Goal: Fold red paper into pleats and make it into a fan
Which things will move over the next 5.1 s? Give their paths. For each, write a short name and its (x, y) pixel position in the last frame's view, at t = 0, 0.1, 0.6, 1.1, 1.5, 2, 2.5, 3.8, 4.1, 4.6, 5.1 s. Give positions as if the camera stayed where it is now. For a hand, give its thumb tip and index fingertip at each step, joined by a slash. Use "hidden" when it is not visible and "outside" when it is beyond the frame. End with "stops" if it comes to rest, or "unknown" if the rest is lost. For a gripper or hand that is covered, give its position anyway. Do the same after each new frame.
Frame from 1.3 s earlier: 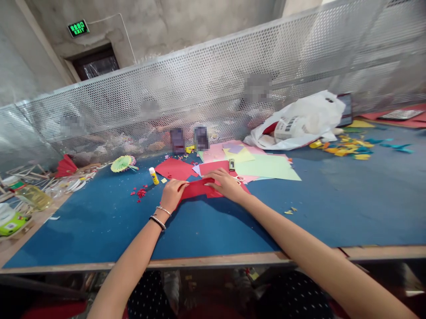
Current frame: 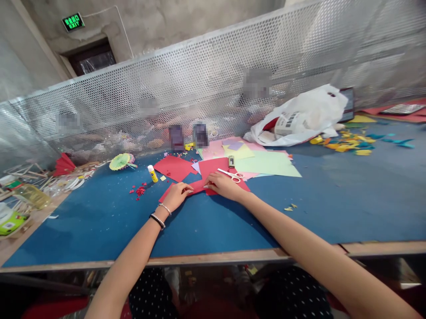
red pleated paper: (197, 187) (197, 187) (197, 187) (203, 186) (199, 197) stops
right hand: (206, 185)/(207, 187) (205, 185)/(208, 186) (205, 186)/(209, 186) (213, 166)/(209, 174) (203, 188)/(204, 189) (206, 189)/(205, 191) (211, 190)/(208, 194) (209, 192)/(207, 192) (207, 193)/(208, 194) stops

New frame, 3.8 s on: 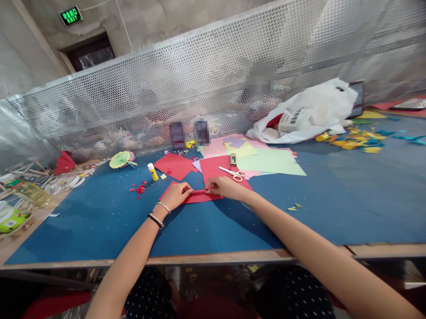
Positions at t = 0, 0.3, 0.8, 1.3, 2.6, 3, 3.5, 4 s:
red pleated paper: (198, 196) (198, 196) (199, 195) (199, 195) (196, 184) (198, 182) (198, 188) (198, 188)
left hand: (192, 191)/(191, 193) (193, 191)/(192, 192) (194, 193)/(191, 191) (197, 195)/(198, 192) (192, 185)/(196, 183) (194, 185)/(194, 185) (192, 190)/(193, 190) (191, 189)/(192, 190)
right hand: (210, 191)/(208, 191) (208, 192)/(208, 192) (206, 192)/(208, 190) (205, 193)/(208, 192) (205, 183)/(197, 185) (205, 182)/(202, 184) (208, 187)/(206, 189) (208, 185)/(207, 187)

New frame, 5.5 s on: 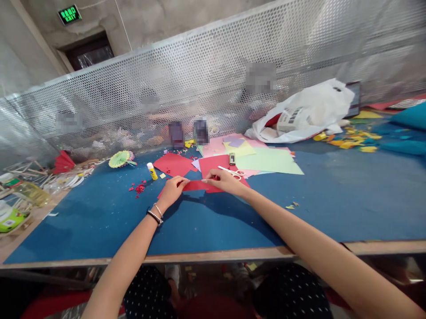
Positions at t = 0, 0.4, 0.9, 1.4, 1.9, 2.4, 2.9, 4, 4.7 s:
red pleated paper: (194, 185) (196, 191) (196, 192) (195, 192) (195, 192) (196, 192) (197, 192) (198, 189) (202, 193)
left hand: (188, 181)/(189, 184) (190, 188)/(191, 189) (188, 190)/(190, 190) (181, 192)/(184, 194) (180, 191)/(185, 195) (190, 190)/(185, 192) (190, 192)/(189, 191) (192, 191)/(189, 192) (202, 196)/(198, 195)
right hand: (204, 181)/(207, 184) (205, 188)/(208, 189) (206, 187)/(205, 190) (210, 188)/(210, 190) (209, 191)/(207, 191) (207, 189)/(207, 191) (208, 190)/(205, 189) (208, 187)/(206, 189) (212, 189)/(208, 195)

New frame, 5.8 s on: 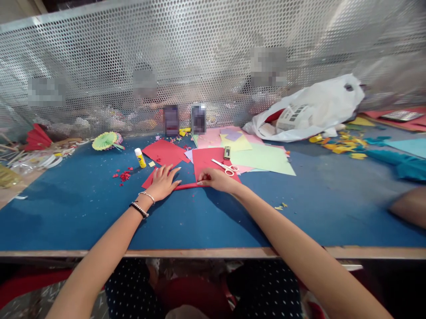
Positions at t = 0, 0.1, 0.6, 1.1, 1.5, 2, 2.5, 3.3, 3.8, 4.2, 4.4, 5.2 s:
red pleated paper: (186, 186) (186, 187) (191, 181) (185, 185) (184, 184) (190, 175) (194, 171) (194, 176) (185, 199) (182, 206) (185, 213) (169, 197)
left hand: (179, 181)/(179, 169) (176, 181)/(177, 169) (175, 180)/(176, 170) (175, 181)/(177, 170) (174, 178)/(179, 166) (187, 182)/(188, 175) (190, 177)/(193, 186) (194, 178)/(194, 191) (198, 181)/(199, 190) (198, 180)/(200, 192) (204, 187)/(204, 199) (179, 168)/(180, 180)
right hand: (200, 183)/(201, 182) (203, 182)/(202, 182) (211, 176)/(200, 173) (201, 184)/(189, 182) (199, 183)/(190, 182) (202, 174)/(194, 173) (196, 166)/(190, 167) (198, 162)/(198, 170) (193, 168)/(197, 176) (190, 171)/(192, 183) (194, 166)/(193, 180) (229, 174)/(225, 171)

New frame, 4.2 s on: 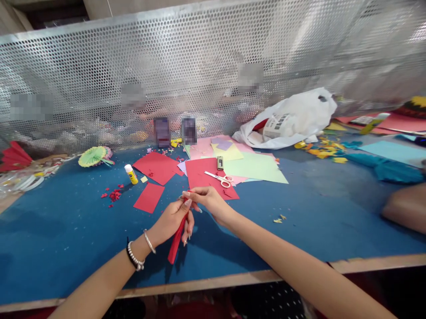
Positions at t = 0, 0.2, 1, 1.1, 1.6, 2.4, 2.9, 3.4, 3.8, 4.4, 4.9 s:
red pleated paper: (179, 232) (183, 240) (164, 220) (164, 219) (167, 220) (168, 225) (176, 203) (179, 205) (183, 207) (180, 205) (176, 198)
white-handled scissors: (220, 179) (220, 179) (214, 182) (214, 182) (219, 187) (197, 189) (192, 202) (193, 208) (193, 210) (193, 209) (190, 205)
left hand: (194, 201)/(197, 213) (200, 209)/(202, 221) (173, 187)/(174, 199) (170, 186)/(173, 198) (175, 187)/(177, 197) (181, 194)/(182, 201) (183, 201)/(187, 207) (180, 209)/(187, 209) (181, 210)/(188, 212) (179, 206)/(185, 209) (177, 200)/(182, 206)
right hand: (184, 191)/(188, 204) (188, 184)/(188, 199) (224, 187)/(220, 184) (225, 188)/(219, 181) (226, 189)/(224, 188) (201, 196)/(196, 188) (199, 210)/(193, 202) (196, 217)/(193, 207) (196, 221)/(193, 210) (194, 218)/(198, 215) (194, 212)/(200, 214)

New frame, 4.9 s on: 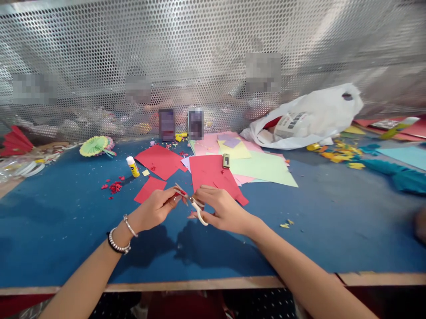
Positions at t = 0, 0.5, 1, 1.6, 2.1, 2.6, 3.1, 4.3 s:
red pleated paper: (179, 194) (183, 199) (183, 199) (179, 196) (189, 208) (205, 217) (191, 231) (158, 199)
white-handled scissors: (193, 203) (192, 207) (193, 207) (201, 198) (197, 196) (211, 178) (199, 188) (198, 191)
left hand: (180, 197)/(184, 203) (181, 202)/(180, 213) (180, 202)/(179, 213) (179, 198)/(182, 205) (201, 228)/(212, 231) (210, 243)/(221, 242) (193, 198)/(191, 191) (162, 181)/(168, 186)
right hand: (197, 210)/(203, 213) (188, 218)/(198, 214) (187, 220)/(200, 217) (194, 202)/(199, 205) (191, 205)/(191, 204) (198, 187)/(203, 184) (186, 200)/(194, 196) (190, 196)/(191, 189)

